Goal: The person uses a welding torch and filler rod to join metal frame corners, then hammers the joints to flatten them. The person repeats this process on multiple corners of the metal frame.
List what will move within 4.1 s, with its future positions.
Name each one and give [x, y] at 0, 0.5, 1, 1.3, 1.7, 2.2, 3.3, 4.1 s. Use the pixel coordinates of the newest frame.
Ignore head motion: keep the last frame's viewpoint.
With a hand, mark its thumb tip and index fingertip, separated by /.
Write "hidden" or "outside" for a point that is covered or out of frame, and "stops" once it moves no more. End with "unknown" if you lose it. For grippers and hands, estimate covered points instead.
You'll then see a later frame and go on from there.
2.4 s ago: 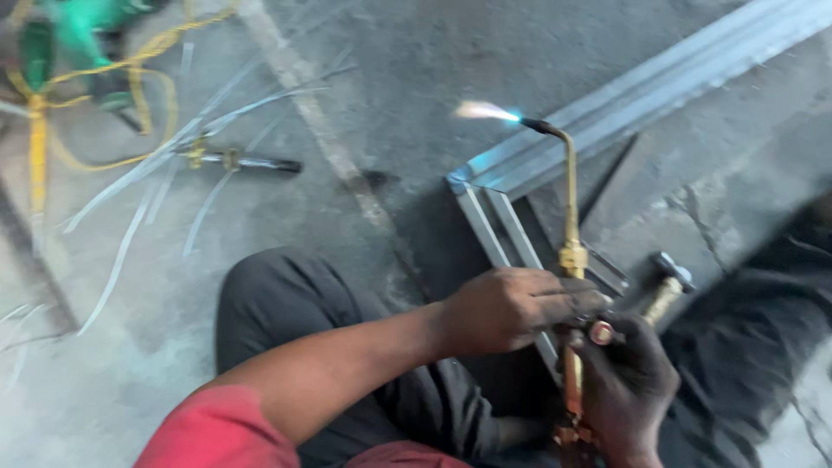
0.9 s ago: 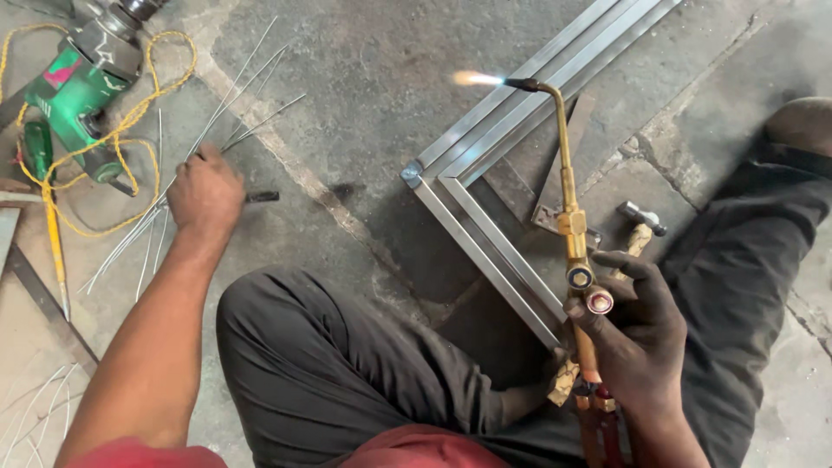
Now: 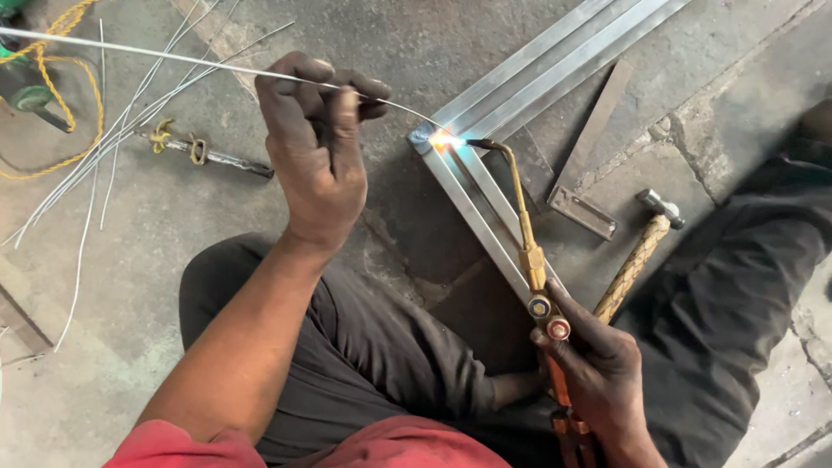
thin metal filler rod: [202, 61] [212, 102] [213, 104] [215, 102] [215, 103] [219, 108] stops
left hand: [350, 91]/[329, 78] [377, 105]/[347, 87] [379, 105]/[354, 89] [379, 105]/[350, 79] [383, 106]/[354, 87] [385, 109]/[360, 93] [382, 106]/[353, 94] [384, 105]/[361, 93]

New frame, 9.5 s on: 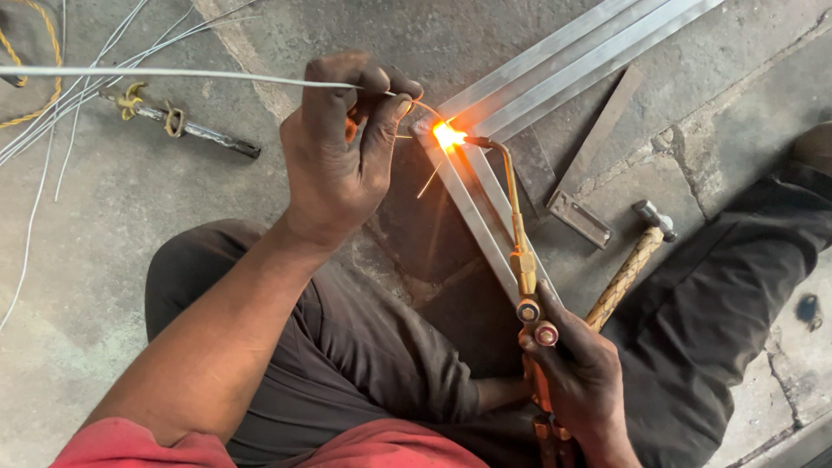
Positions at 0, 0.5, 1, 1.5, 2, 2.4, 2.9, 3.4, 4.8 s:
brass gas welding torch: [523, 263] [506, 259] stops
thin metal filler rod: [224, 74] [194, 110] [195, 105] [181, 96] [174, 95] [176, 92] [186, 113] hidden hidden
left hand: [401, 91]/[377, 79] [381, 96]/[357, 87] [386, 95]/[362, 89] [386, 92]/[370, 80] [390, 95]/[376, 78] [389, 94]/[375, 73] [370, 83]/[349, 74] outside/[547, 14] unknown
right hand: [527, 339]/[543, 285] [513, 336]/[526, 285] [512, 331]/[525, 281] [512, 329]/[524, 277] [512, 330]/[525, 279] [511, 330]/[524, 279] [517, 335]/[530, 284] [516, 336]/[526, 282] [518, 333]/[526, 277]

